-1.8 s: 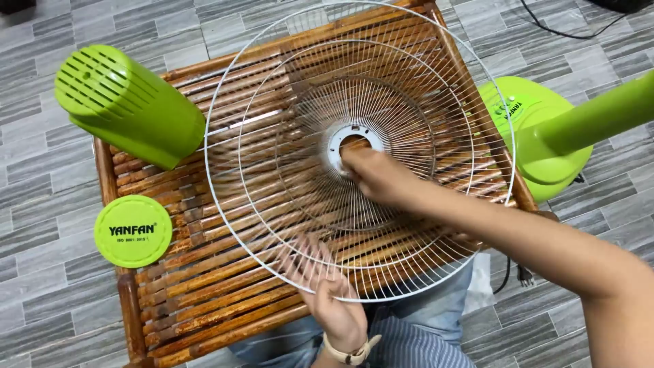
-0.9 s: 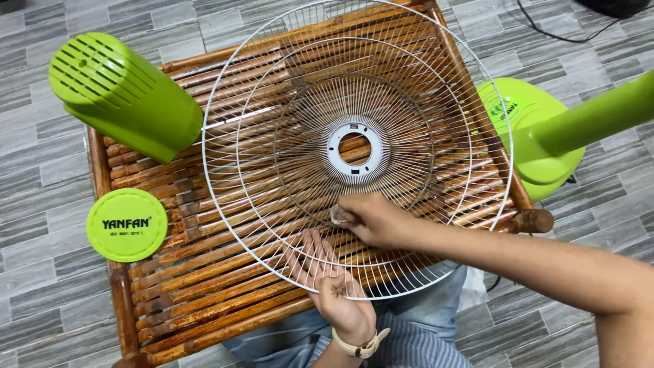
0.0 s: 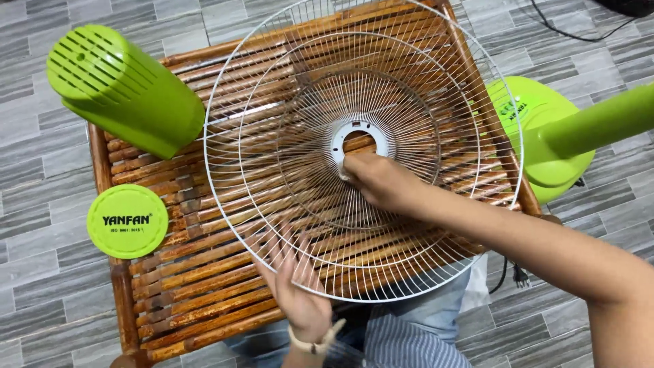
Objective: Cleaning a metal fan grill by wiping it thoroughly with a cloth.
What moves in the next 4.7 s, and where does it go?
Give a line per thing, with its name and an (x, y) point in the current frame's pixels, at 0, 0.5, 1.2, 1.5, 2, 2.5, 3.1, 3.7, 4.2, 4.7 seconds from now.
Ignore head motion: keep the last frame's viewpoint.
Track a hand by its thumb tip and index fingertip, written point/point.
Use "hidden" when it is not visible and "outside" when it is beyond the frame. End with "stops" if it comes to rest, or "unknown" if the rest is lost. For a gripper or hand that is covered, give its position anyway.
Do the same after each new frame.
white wire fan grill: (360, 146) (355, 146) (353, 145) (349, 145) (353, 153) (354, 157) (363, 161) (360, 162) stops
small dirty white cloth: (343, 171) (338, 176) (336, 191) (331, 172) (328, 221) (332, 220) (420, 197) (441, 195) (485, 171) (494, 169)
left hand: (292, 262)/(245, 238) (304, 267)/(253, 233) (338, 279)/(276, 253) (347, 283)/(281, 258) (306, 272)/(261, 248) (307, 271)/(265, 246) (268, 267)/(242, 246) (273, 265)/(256, 245) (270, 265)/(255, 243) (272, 268)/(261, 251)
right hand: (351, 171)/(354, 173) (348, 177)/(345, 179) (348, 188)/(345, 194) (337, 174)/(340, 176) (341, 227)/(337, 224) (343, 225)/(340, 223) (428, 226)/(420, 207) (447, 219)/(446, 213) (488, 185)/(502, 183) (499, 182)/(515, 186)

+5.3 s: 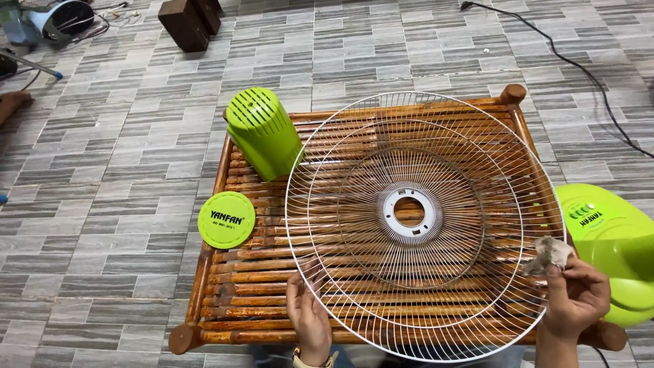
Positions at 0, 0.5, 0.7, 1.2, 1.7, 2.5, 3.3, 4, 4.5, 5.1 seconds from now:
white wire fan grill: (410, 213) (410, 212) (410, 212) (411, 211) (413, 212) (406, 203) (409, 205) (406, 202) (405, 202) (401, 194)
small dirty white cloth: (549, 255) (551, 256) (552, 256) (553, 256) (550, 259) (393, 223) (400, 222) (397, 215) (377, 251) (367, 233)
left hand: (312, 290)/(305, 270) (311, 289)/(303, 269) (312, 289)/(303, 268) (312, 289)/(304, 268) (300, 289)/(286, 261) (361, 310)/(321, 272) (366, 312)/(325, 274) (364, 310)/(322, 273) (365, 309)/(323, 272) (364, 316)/(319, 276)
right hand: (554, 269)/(572, 278) (556, 270)/(575, 278) (556, 269)/(575, 278) (557, 271)/(576, 280) (553, 274)/(575, 279) (402, 233)/(388, 230) (410, 228)/(407, 221) (408, 221)/(406, 219) (386, 256)/(383, 255) (363, 258)/(363, 257)

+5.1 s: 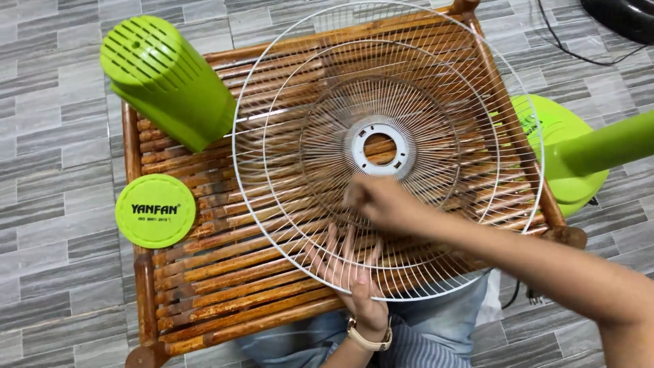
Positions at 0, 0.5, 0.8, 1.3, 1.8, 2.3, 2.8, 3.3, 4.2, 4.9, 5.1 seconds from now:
white wire fan grill: (380, 149) (384, 153) (400, 156) (396, 157) (399, 156) (395, 155) (395, 153) (396, 156) (393, 154) (395, 151) (399, 151)
small dirty white cloth: (348, 197) (346, 210) (405, 158) (391, 184) (389, 201) (378, 219) (375, 199) (376, 178) (363, 201) (412, 197) (432, 178)
left hand: (362, 286)/(304, 254) (372, 291)/(321, 257) (338, 314)/(299, 266) (368, 280)/(326, 243) (367, 277)/(326, 241) (366, 280)/(323, 243) (370, 281)/(326, 242) (369, 279)/(328, 242) (371, 282)/(326, 244) (341, 277)/(299, 245) (298, 253)/(255, 227)
right hand: (349, 225)/(350, 225) (353, 219)/(359, 213) (420, 167)/(412, 164) (398, 184)/(399, 188) (407, 203)/(399, 208) (391, 226)/(391, 227) (387, 206)/(388, 207) (391, 183)/(384, 183) (375, 205)/(372, 208) (423, 188)/(417, 180) (448, 175)/(432, 166)

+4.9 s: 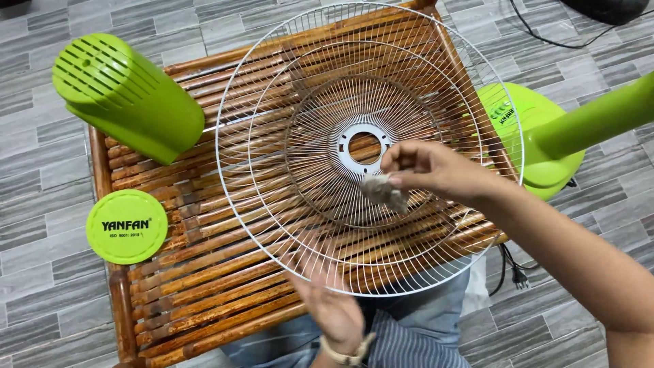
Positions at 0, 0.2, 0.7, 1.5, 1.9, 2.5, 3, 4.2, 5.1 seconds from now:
small dirty white cloth: (383, 192) (401, 172) (406, 159) (350, 202) (350, 177) (347, 171) (336, 170) (330, 114) (320, 116)
left hand: (321, 278)/(279, 250) (275, 258)/(232, 236) (320, 271)/(254, 240) (320, 271)/(290, 236) (321, 277)/(289, 239) (333, 272)/(290, 241) (329, 275)/(290, 241) (345, 268)/(289, 241) (344, 268)/(289, 237)
right hand: (393, 183)/(387, 175) (415, 168)/(400, 160) (416, 143)/(406, 140) (357, 200)/(351, 201) (357, 176)/(354, 172) (354, 173)/(346, 166) (354, 171)/(346, 167) (344, 104)/(338, 109) (319, 148)/(320, 145)

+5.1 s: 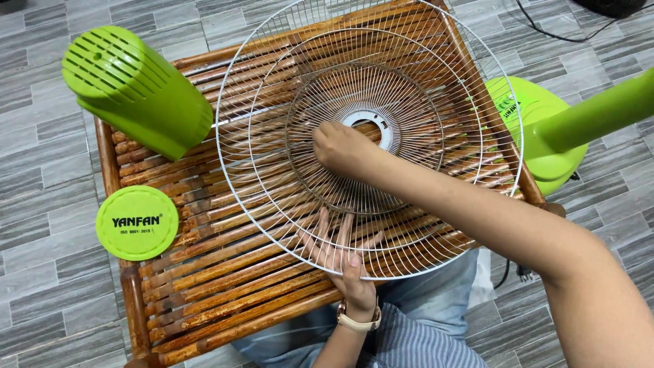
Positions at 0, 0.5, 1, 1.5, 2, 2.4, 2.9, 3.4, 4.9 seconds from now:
white wire fan grill: (365, 136) (365, 134) (364, 136) (367, 136) (372, 139) (378, 141) (377, 141) (380, 150) (387, 145)
small dirty white cloth: (330, 110) (324, 112) hidden hidden hidden hidden hidden (405, 174) (382, 150)
left hand: (357, 261)/(302, 231) (359, 259)/(305, 231) (351, 256)/(300, 232) (354, 261)/(298, 236) (353, 265)/(293, 238) (354, 265)/(291, 242) (351, 271)/(289, 246) (350, 269)/(293, 243) (345, 142)/(346, 145)
right hand: (328, 142)/(329, 140) (326, 101)/(332, 98) (324, 132)/(321, 132) (327, 150)/(325, 148) (335, 165)/(331, 162) (357, 176)/(350, 174) (401, 185)/(386, 180) (416, 174)/(406, 172) (403, 140)/(396, 139)

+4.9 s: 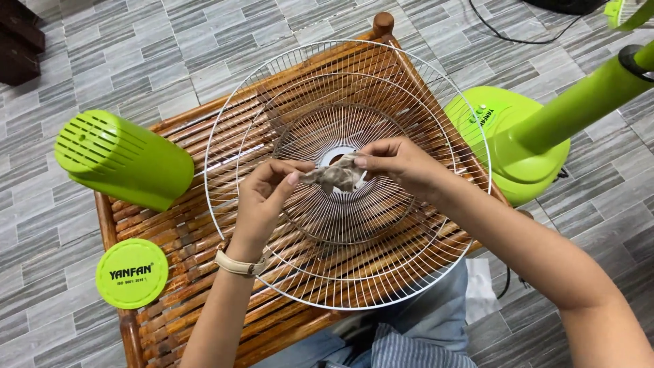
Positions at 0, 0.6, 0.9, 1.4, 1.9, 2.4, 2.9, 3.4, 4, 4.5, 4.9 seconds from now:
small dirty white cloth: (337, 175) (316, 176) (312, 181) (324, 180) (327, 167) (330, 164) (311, 181) (327, 189) (338, 203) (338, 224) (350, 191)
left hand: (298, 174)/(301, 176) (279, 154)/(284, 158) (284, 155)/(287, 157) (296, 161)/(297, 150) (319, 175)/(321, 167) (316, 173)/(324, 174) (280, 160)/(316, 166) (326, 191)/(321, 168) (334, 198)/(332, 172) (346, 220)/(341, 172) (342, 204)/(329, 161)
right hand: (358, 163)/(353, 162) (350, 181)/(337, 175) (337, 196)/(330, 189) (346, 174)/(340, 176) (353, 164)/(349, 161) (349, 162)/(351, 137) (348, 188)/(332, 193) (367, 184)/(358, 191) (357, 207)/(353, 208) (340, 219)/(333, 216) (353, 192)/(354, 186)

